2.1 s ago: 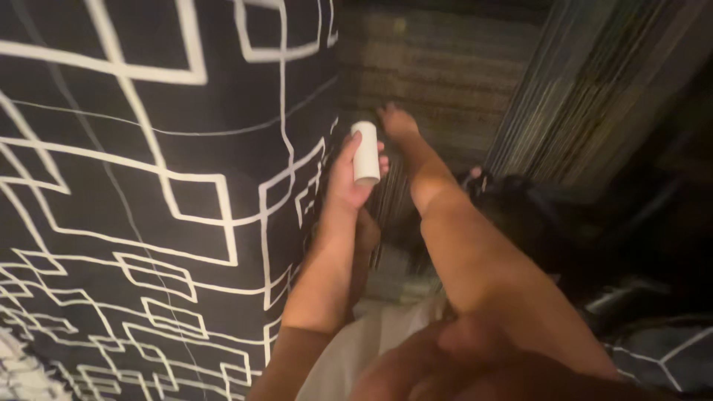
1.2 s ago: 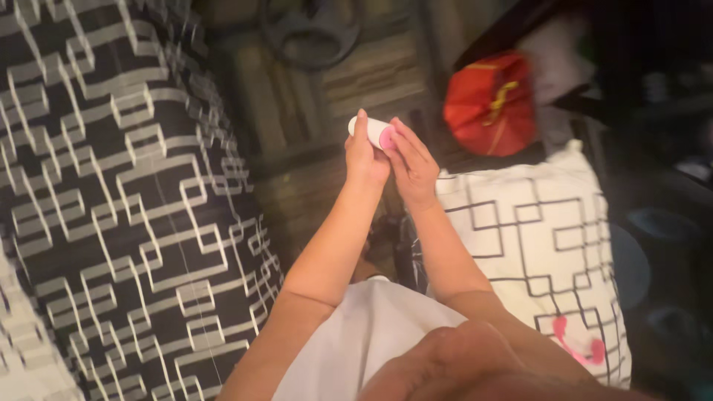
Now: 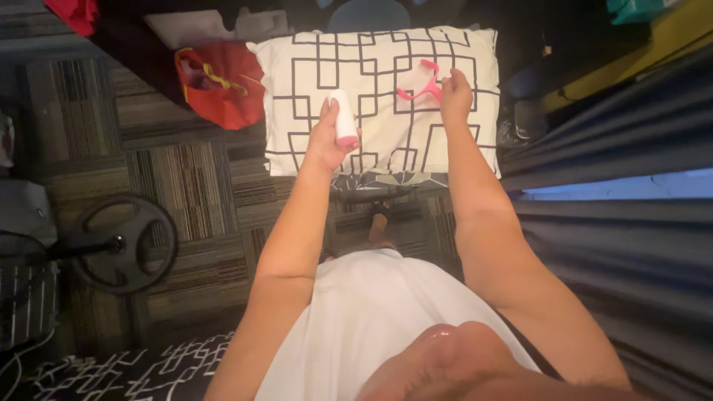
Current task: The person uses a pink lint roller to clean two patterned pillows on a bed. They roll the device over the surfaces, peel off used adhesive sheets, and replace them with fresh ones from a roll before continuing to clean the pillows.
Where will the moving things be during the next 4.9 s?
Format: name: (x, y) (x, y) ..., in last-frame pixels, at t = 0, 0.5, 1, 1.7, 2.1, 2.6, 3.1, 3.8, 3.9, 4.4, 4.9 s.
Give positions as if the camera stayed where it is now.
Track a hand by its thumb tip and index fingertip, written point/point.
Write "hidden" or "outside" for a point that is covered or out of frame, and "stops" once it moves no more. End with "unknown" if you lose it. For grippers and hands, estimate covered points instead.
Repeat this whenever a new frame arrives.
white adhesive lint roll: (342, 116) (376, 101) (404, 95) (421, 100) (422, 94) (437, 99) (422, 86) (393, 73) (394, 75) (400, 76) (406, 77)
pink lint roller handle: (430, 87) (423, 96) (437, 101) (453, 94) (450, 91) (467, 91) (446, 88) (419, 54) (419, 55) (423, 67) (430, 72)
pink roller end cap: (348, 141) (376, 113) (409, 79) (421, 78) (421, 71) (435, 80) (415, 61) (383, 51) (386, 51) (394, 47) (402, 48)
left hand: (333, 102)/(332, 97) (379, 91)/(375, 74) (412, 98)/(398, 70) (417, 92)/(405, 68) (419, 81)/(409, 61) (433, 98)/(417, 68) (413, 73)/(409, 60) (380, 62)/(377, 53) (384, 60)/(382, 50) (390, 54)/(390, 47) (396, 58)/(396, 49)
right hand: (446, 81)/(451, 69) (410, 77)/(407, 70) (421, 73)/(417, 63) (441, 68)/(435, 54) (439, 66)/(430, 54) (458, 61)/(454, 45) (437, 63)/(425, 51) (418, 96)/(417, 83) (420, 97)/(420, 85) (421, 96)/(421, 96) (422, 107)/(430, 95)

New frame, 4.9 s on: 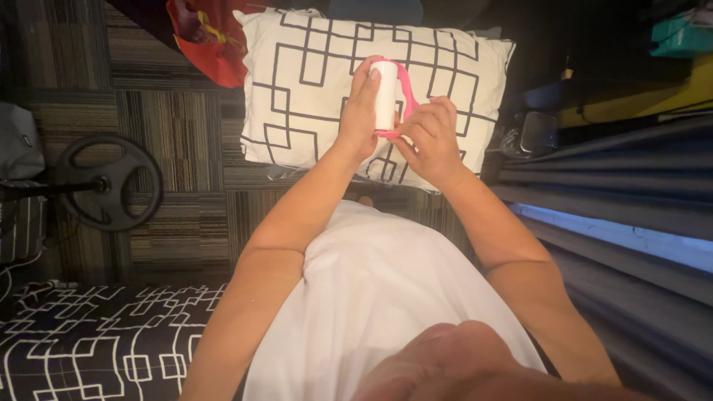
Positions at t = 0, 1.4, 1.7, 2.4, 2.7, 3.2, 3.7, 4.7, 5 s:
white adhesive lint roll: (384, 96) (402, 106) (404, 111) (375, 103) (343, 117) (331, 126) (347, 147) (352, 150) (351, 154)
pink lint roller handle: (409, 100) (423, 103) (425, 104) (403, 117) (381, 134) (366, 126) (378, 145) (381, 151) (379, 155)
pink roller end cap: (384, 60) (398, 65) (401, 70) (370, 76) (357, 78) (334, 88) (348, 113) hidden hidden
left hand: (373, 73)/(379, 58) (385, 82)/(396, 61) (385, 88)/(395, 64) (359, 76)/(376, 58) (331, 88)/(357, 72) (324, 122)/(326, 76) (349, 118)/(350, 108) (353, 124)/(350, 116) (352, 131)/(351, 120)
right hand: (391, 139)/(399, 131) (402, 149)/(418, 141) (406, 151)/(421, 149) (378, 151)/(416, 103) (370, 157)/(370, 124) (361, 144)/(355, 123) (381, 158)/(377, 139) (382, 164)/(379, 147) (382, 167)/(377, 150)

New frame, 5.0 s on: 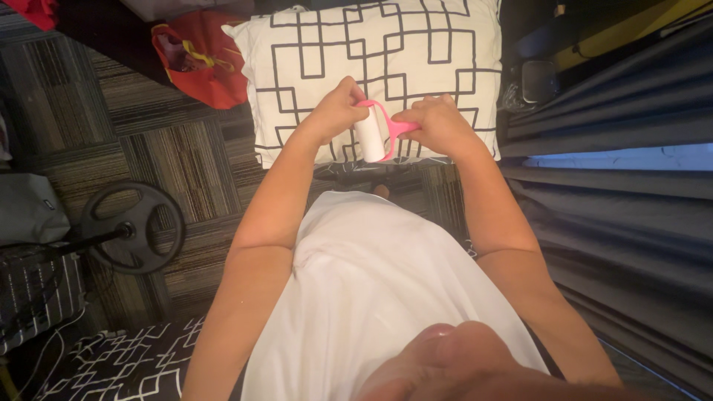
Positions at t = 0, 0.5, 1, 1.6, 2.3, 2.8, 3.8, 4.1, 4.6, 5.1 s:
white adhesive lint roll: (370, 134) (373, 139) (374, 130) (377, 135) (382, 137) (381, 139) (383, 137) (381, 136) (391, 120) (450, 66)
pink lint roller handle: (398, 128) (401, 131) (404, 122) (406, 126) (412, 129) (411, 132) (412, 131) (411, 129) (418, 120) (464, 78)
pink roller end cap: hidden hidden hidden hidden (381, 105) (378, 108) (380, 105) (382, 104) (404, 90) (455, 48)
left hand: (366, 111)/(362, 101) (367, 108)/(364, 104) (368, 105)/(367, 94) (365, 105)/(368, 99) (376, 109)/(373, 100) (374, 104)/(373, 102) (374, 106)/(375, 101) (377, 105)/(376, 99) (402, 97)/(394, 83) (444, 73)/(440, 58)
right hand: (403, 139)/(395, 123) (406, 143)/(398, 129) (411, 134)/(402, 116) (410, 138)/(403, 121) (417, 142)/(408, 125) (415, 143)/(409, 130) (416, 144)/(410, 132) (414, 142)/(408, 129) (400, 118)/(402, 82) (440, 77)/(461, 39)

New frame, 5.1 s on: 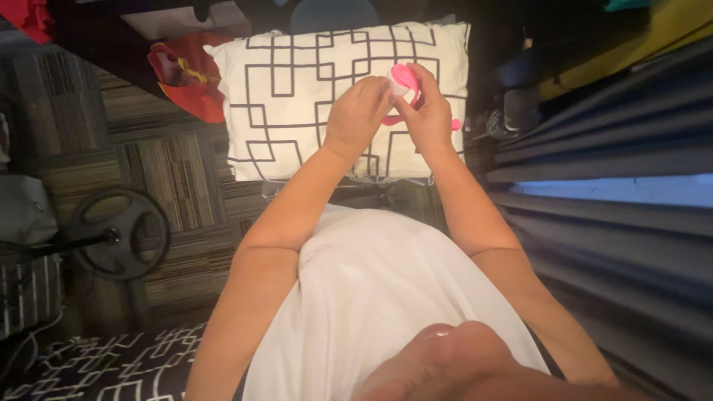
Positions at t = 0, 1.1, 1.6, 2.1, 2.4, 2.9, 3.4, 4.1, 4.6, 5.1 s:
white adhesive lint roll: (398, 91) (423, 103) (434, 100) (428, 95) (436, 97) (443, 88) (451, 78) (423, 59) (410, 103) (417, 113)
pink lint roller handle: (414, 104) (445, 93) (456, 89) (450, 87) (456, 96) (457, 84) (430, 122) (424, 102) (420, 88) (424, 99)
pink roller end cap: (402, 76) (426, 74) (440, 70) (432, 65) (431, 64) (436, 54) hidden hidden (410, 70) hidden
left hand: (389, 98)/(384, 84) (412, 84)/(409, 81) (429, 83)/(421, 80) (422, 70)/(415, 74) (421, 72)/(416, 76) (411, 75)/(412, 79) (423, 65)/(424, 64) (394, 67)/(395, 68) (400, 75)/(395, 78) (418, 80)/(413, 85)
right hand: (392, 101)/(410, 68) (428, 98)/(423, 65) (442, 93)/(434, 64) (437, 95)/(443, 71) (457, 57)/(450, 74) (459, 50)/(438, 63) (446, 66)/(425, 72) (424, 78)/(410, 86) (435, 81)/(412, 72) (422, 68)/(419, 74)

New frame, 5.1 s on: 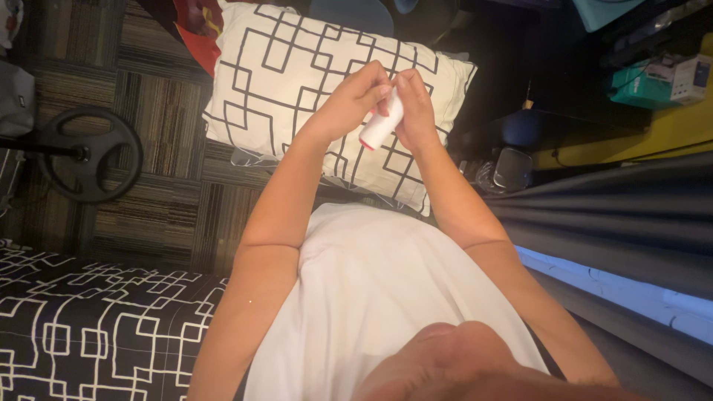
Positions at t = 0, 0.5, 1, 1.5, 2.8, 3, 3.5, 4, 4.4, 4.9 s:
white adhesive lint roll: (382, 123) (412, 134) (417, 138) (418, 126) (414, 141) stops
pink lint roller handle: (394, 113) (390, 125) (392, 130) (381, 109) (407, 108) (406, 109) hidden hidden hidden hidden
left hand: (388, 89)/(382, 93) (381, 98)/(379, 100) (400, 111)/(400, 108) (404, 112)/(404, 92) (409, 125)/(408, 111) (407, 123)/(410, 109) stops
right hand: (401, 81)/(398, 87) (427, 101)/(423, 101) (439, 105)/(431, 106) (439, 93)/(430, 96) (416, 88)/(406, 96) stops

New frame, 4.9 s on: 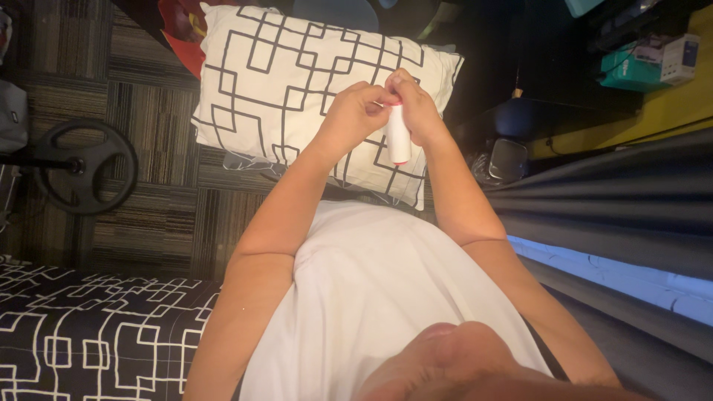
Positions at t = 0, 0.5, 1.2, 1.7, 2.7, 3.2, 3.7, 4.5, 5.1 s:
white adhesive lint roll: (398, 134) (397, 136) (388, 133) (351, 104) (307, 62) (309, 62) (304, 64) (294, 106) (303, 93)
pink lint roller handle: hidden hidden (361, 122) (322, 57) (321, 34) (319, 49) (318, 62) (314, 62) (333, 52)
pink roller end cap: (394, 102) (393, 105) (392, 98) (368, 73) (347, 75) (347, 73) (346, 75) (312, 116) (321, 111)
left hand: (388, 113)/(396, 100) (390, 116)/(396, 102) (369, 100)/(377, 87) (344, 90)/(346, 88) (287, 83)/(285, 76) (284, 84)/(285, 77) (279, 78)/(277, 74) (281, 67)/(282, 64) (273, 75)/(275, 73)
right hand: (397, 80)/(389, 91) (397, 81)/(388, 91) (397, 74)/(384, 87) (371, 67)/(374, 64) (325, 81)/(348, 56) (326, 80)/(345, 57) (326, 84)/(343, 62) (311, 67)/(315, 55) (318, 69)/(322, 59)

